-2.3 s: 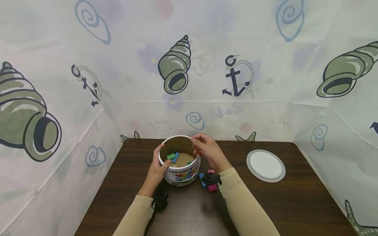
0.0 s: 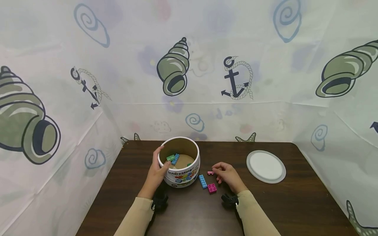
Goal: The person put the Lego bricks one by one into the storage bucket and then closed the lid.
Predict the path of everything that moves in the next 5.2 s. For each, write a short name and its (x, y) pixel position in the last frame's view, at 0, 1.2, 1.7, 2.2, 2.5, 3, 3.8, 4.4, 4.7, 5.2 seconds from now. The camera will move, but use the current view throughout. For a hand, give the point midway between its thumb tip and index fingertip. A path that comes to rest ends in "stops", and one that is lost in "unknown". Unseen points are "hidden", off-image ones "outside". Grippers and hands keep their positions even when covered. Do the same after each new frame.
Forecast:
small light pink Lego brick: (210, 173) (211, 174) (214, 168) (217, 166) (216, 165) (211, 148) (186, 146) hidden hidden hidden
right hand: (207, 169) (205, 175) (208, 167) (210, 167) (210, 165) (205, 149) (181, 149) (181, 148) (182, 148) (183, 151)

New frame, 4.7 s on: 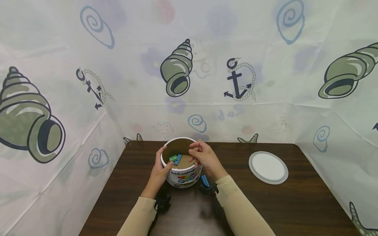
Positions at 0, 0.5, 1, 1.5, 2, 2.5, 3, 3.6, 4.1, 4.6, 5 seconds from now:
long blue Lego brick: (205, 181) (205, 181) (205, 181) (205, 181) (205, 181) (205, 181) (206, 181) (207, 181) (209, 176) (211, 171) (215, 166)
right hand: (185, 149) (185, 151) (194, 156) (203, 162) (201, 168) (198, 175) (197, 178) (198, 178) (203, 173) (207, 169) (210, 165)

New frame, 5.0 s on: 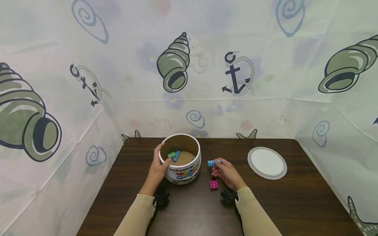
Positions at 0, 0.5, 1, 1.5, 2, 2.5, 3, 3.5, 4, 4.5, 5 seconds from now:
long blue Lego brick: (213, 163) (212, 161) (215, 151) (210, 136) (191, 132) (186, 135) (183, 162) stops
right hand: (208, 162) (207, 162) (211, 153) (203, 140) (185, 137) (182, 139) (182, 140) (185, 142) (198, 147) (205, 163) (206, 175)

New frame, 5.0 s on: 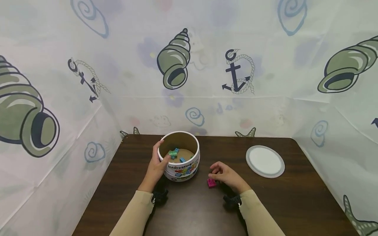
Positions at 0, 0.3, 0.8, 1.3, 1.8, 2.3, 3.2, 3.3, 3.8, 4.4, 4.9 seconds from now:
square magenta Lego brick: (211, 183) (211, 183) (211, 181) (213, 175) (217, 167) (216, 164) (202, 135) (198, 133) (186, 134) (170, 155) hidden
right hand: (205, 172) (205, 177) (204, 181) (206, 174) (210, 166) (210, 164) (195, 137) (191, 135) (180, 135) (181, 138) (181, 142)

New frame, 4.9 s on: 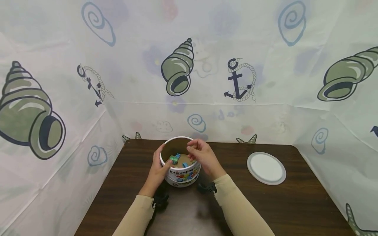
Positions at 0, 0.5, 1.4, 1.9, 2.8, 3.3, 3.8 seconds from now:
round white bucket lid: (266, 168) (266, 168) (266, 168) (263, 170) (255, 156) (198, 154) hidden
left hand: (164, 152) (162, 164) (243, 180) (246, 173) (230, 173) (175, 149) unknown
right hand: (183, 146) (204, 157) (281, 170) (276, 177) (266, 157) (217, 153) unknown

